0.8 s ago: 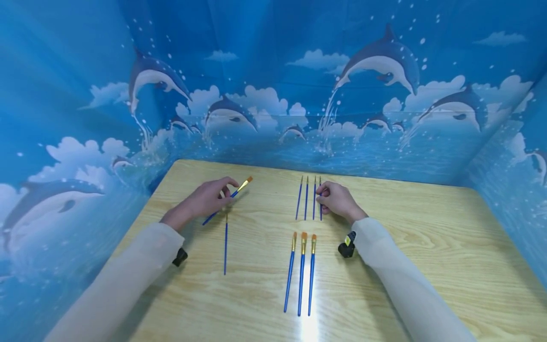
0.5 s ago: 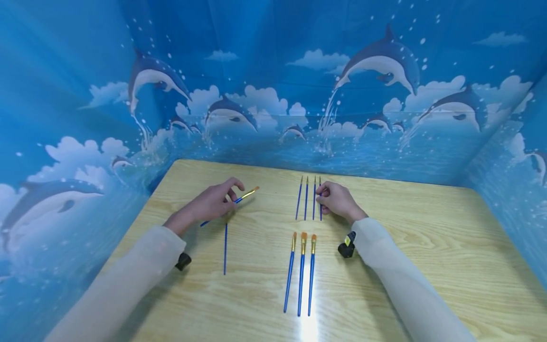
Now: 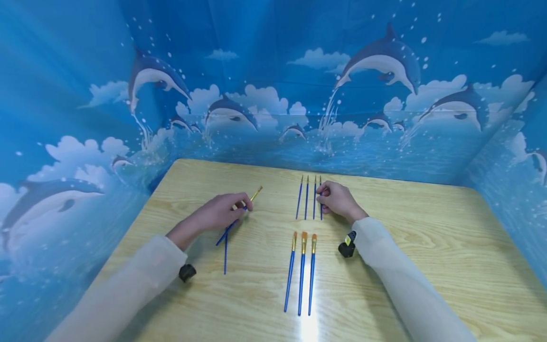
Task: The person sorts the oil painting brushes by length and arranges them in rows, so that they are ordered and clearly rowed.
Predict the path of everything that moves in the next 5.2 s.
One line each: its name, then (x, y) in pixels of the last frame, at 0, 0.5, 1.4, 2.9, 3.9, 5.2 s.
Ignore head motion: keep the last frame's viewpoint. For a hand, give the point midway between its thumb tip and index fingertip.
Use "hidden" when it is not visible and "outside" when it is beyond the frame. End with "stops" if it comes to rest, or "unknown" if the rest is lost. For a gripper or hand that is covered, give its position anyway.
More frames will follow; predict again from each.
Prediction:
long blue paintbrush with wide flat bristles: (238, 216) (259, 249) (283, 271) stops
thin blue paintbrush with fine tip: (226, 243) (226, 243) (226, 243) (226, 243) (219, 236) (222, 224)
left hand: (247, 211) (268, 241) (288, 264) (264, 239) (230, 228) (228, 225)

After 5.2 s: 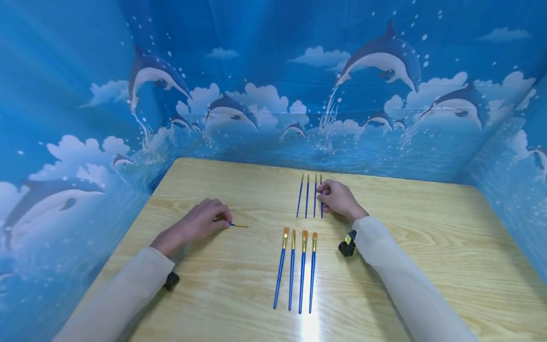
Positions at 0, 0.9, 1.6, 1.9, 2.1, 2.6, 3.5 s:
thin blue paintbrush with fine tip: (222, 222) (227, 201) (272, 201) (286, 197) (290, 195) stops
left hand: (229, 224) (237, 205) (279, 192) (292, 189) stops

